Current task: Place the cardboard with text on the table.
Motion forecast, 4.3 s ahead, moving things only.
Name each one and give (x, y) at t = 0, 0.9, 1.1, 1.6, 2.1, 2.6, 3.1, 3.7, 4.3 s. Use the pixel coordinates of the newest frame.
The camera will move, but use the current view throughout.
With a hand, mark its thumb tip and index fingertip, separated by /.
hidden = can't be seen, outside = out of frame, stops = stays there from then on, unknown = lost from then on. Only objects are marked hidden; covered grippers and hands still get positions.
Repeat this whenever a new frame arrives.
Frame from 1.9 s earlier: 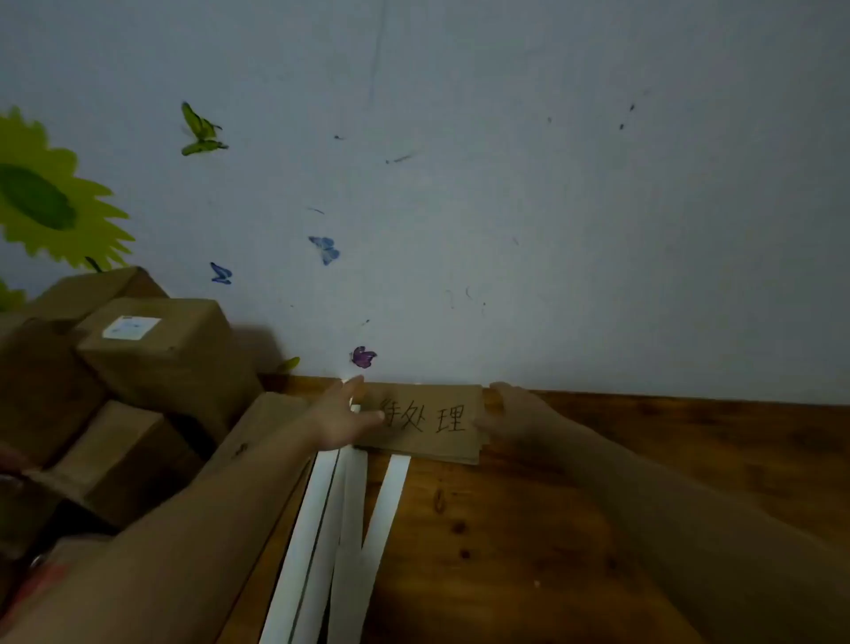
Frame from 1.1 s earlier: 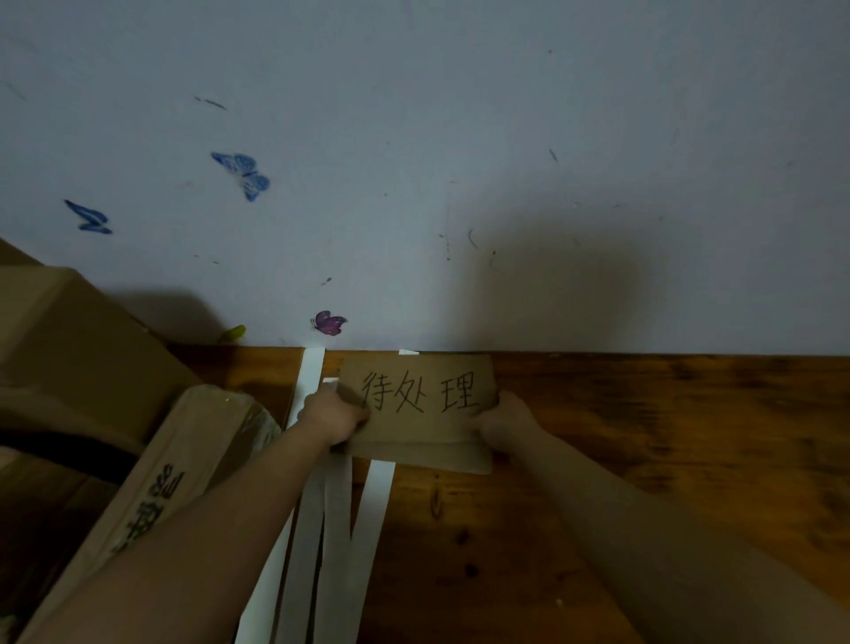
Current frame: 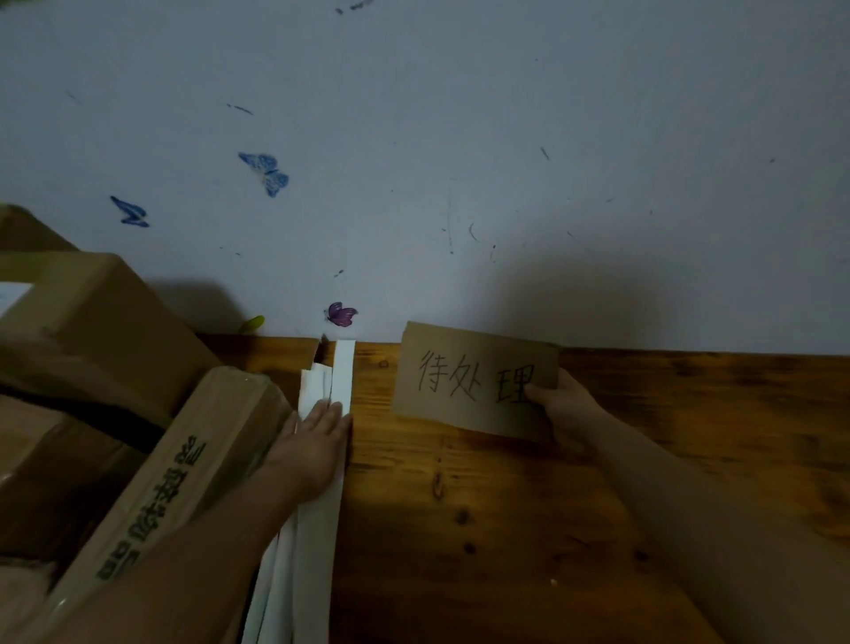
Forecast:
cardboard sign reading 待处理: (475, 380) (455, 345) (456, 372) (452, 408) (440, 376) (439, 385) stops
cardboard sign reading 处理中: hidden (347, 337) (356, 316) (310, 313) (309, 330) (441, 356) (661, 388) (637, 398) (612, 389)
cardboard sign reading 已完成: hidden hidden hidden hidden hidden hidden (453, 297) (496, 319) (603, 351)
left hand: (341, 446)/(348, 403) (314, 343)/(327, 339) (270, 324)/(284, 320) (210, 316)/(223, 308) (199, 344)/(215, 338) (297, 372)/(317, 369) (390, 331)/(398, 325) (456, 337)/(452, 327) (531, 373)/(546, 364)
right hand: (524, 388)/(518, 371) (520, 351)/(518, 335) (524, 361)/(518, 348) (489, 409)/(498, 372) (424, 376)/(433, 374) (531, 398)/(540, 383) (781, 415)/(777, 399) (671, 468)/(657, 421) (708, 398)/(692, 377)

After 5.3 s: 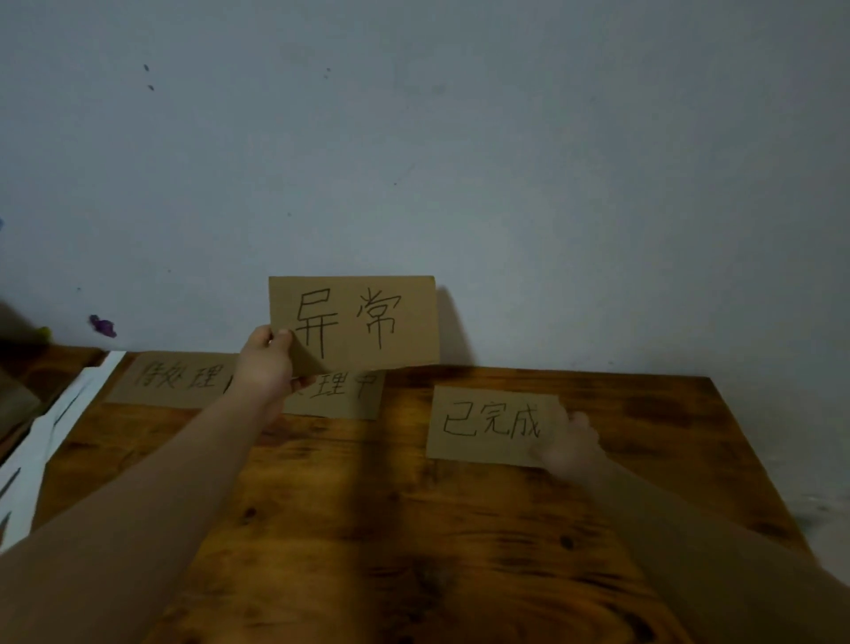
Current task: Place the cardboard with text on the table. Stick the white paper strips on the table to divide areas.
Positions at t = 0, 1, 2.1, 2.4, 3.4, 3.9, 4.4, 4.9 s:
cardboard sign reading 已完成: (493, 426) (483, 401) (483, 401) (489, 395) (496, 395) stops
cardboard sign reading 异常: (355, 323) (483, 352) (688, 405) (717, 407) (637, 425) (594, 434) stops
left hand: (283, 330)/(290, 330) (411, 371)/(386, 317) (646, 435)/(620, 388) (571, 407)/(536, 368) outside outside outside outside
right hand: (529, 442)/(551, 402) (545, 400)/(556, 362) (716, 437)/(729, 411) (650, 411)/(657, 384) (20, 578)/(84, 499) (5, 640)/(47, 634) outside outside

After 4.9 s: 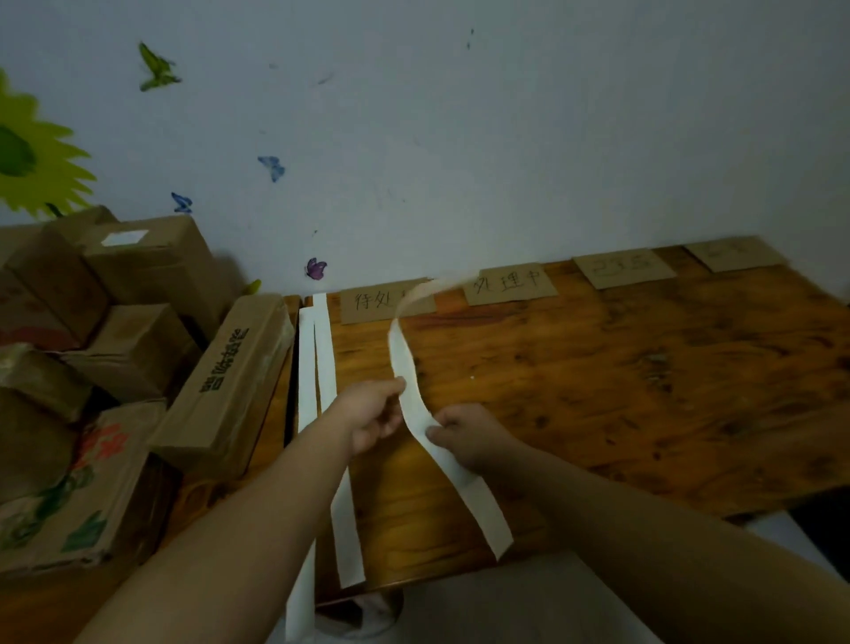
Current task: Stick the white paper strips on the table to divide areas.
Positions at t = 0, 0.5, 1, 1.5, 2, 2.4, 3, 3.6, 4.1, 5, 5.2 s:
long white paper strip: (412, 398) (424, 428) (387, 404) (392, 435) (462, 349) (529, 345) (473, 392) (472, 386) (483, 411) stops
long white paper strip: (329, 405) (329, 405) (329, 405) (329, 405) (329, 405) (329, 405) (329, 405) (329, 405) (329, 405) (344, 424) (343, 425)
left hand: (404, 384)/(407, 388) (402, 364)/(395, 382) (349, 351)/(360, 357) (324, 352)/(340, 343) (426, 298)/(421, 281) (496, 295)/(472, 262) (473, 374)/(463, 349) (466, 366)/(454, 336) (392, 411)/(367, 378) (338, 479)/(346, 443) (341, 481)/(347, 445)
right hand: (423, 429)/(429, 437) (417, 418)/(431, 425) (384, 387)/(388, 390) (384, 421)/(386, 412) (491, 398)/(498, 405) (543, 371)/(532, 361) (483, 439)/(467, 415) (478, 428)/(475, 400) (420, 441)/(416, 412) (361, 513)/(379, 491) (358, 517)/(381, 488)

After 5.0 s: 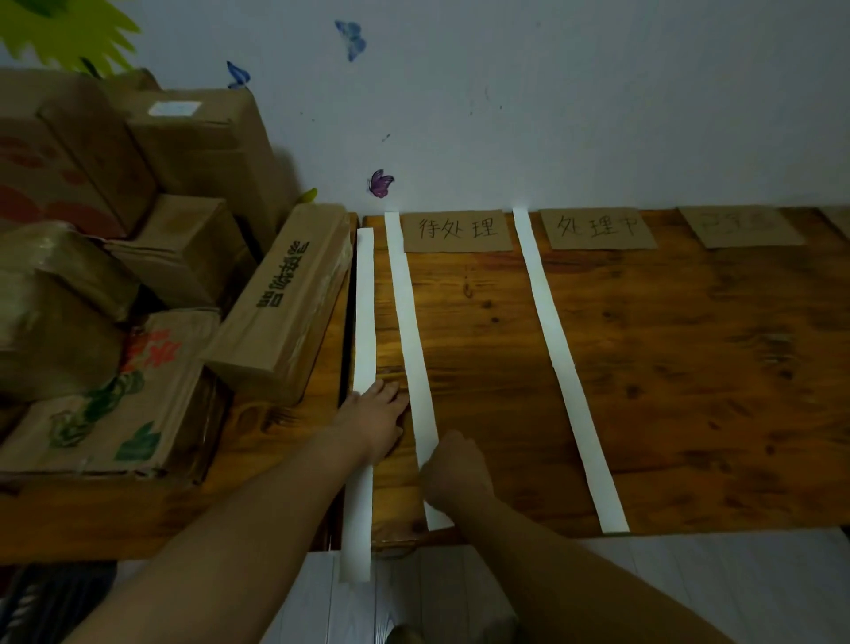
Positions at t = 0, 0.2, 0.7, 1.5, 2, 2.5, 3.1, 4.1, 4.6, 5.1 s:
long white paper strip: (414, 365) (414, 366) (421, 372) (693, 359) outside (785, 313) (760, 347) (755, 357) stops
long white paper strip: (364, 382) (364, 382) (364, 382) (364, 382) (364, 382) (364, 382) (364, 382) (364, 382) (389, 399) (379, 398)
left hand: (399, 422)/(408, 384) (402, 425)/(408, 387) (426, 408)/(418, 421) (642, 237)/(625, 227) (846, 197)/(811, 186) (750, 256)/(729, 249) (728, 328)/(715, 291) (442, 430)/(408, 385) (396, 452)/(401, 419) (382, 433)/(369, 400)
right hand: (424, 462)/(442, 440) (420, 465)/(444, 438) (426, 450)/(433, 450) (679, 403)/(692, 413) outside (802, 375)/(783, 358) (791, 415)/(763, 380) (529, 454)/(520, 423) (461, 504)/(458, 469) (465, 511)/(463, 484)

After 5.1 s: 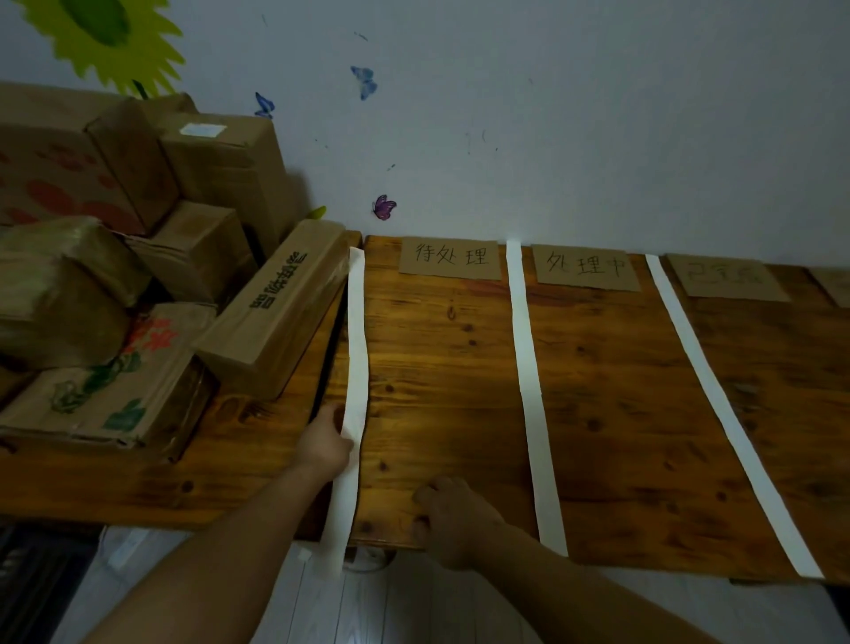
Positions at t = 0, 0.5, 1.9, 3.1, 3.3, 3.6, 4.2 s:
long white paper strip: (356, 405) (353, 405) (361, 385) (355, 406) (352, 399) stops
left hand: (349, 436)/(342, 404) (346, 426)/(343, 410) (375, 409)/(365, 353) (351, 497)/(338, 464) (345, 488)/(330, 465) (343, 493)/(330, 467) (339, 493)/(348, 463)
right hand: (410, 516)/(415, 492) (381, 521)/(393, 491) (491, 492)/(503, 458) (421, 575)/(427, 528) (422, 580)/(426, 536) (409, 595)/(412, 546) (353, 567)/(342, 504)

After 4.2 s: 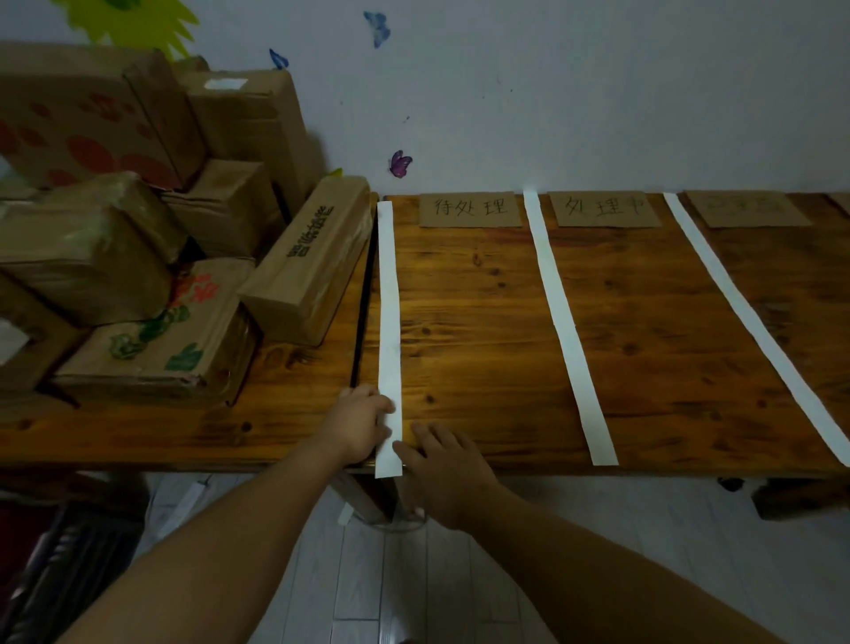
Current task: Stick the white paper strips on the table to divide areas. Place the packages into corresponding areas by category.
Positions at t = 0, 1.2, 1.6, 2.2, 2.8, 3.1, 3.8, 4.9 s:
long white paper strip: (389, 339) (584, 259) outside outside outside outside outside outside
left hand: (390, 424)/(395, 398) (545, 263)/(540, 254) (846, 205)/outside outside outside outside outside (432, 481)/(340, 428)
right hand: (411, 488)/(394, 433) (577, 343)/(575, 355) outside outside outside outside outside (721, 361)/(680, 320)

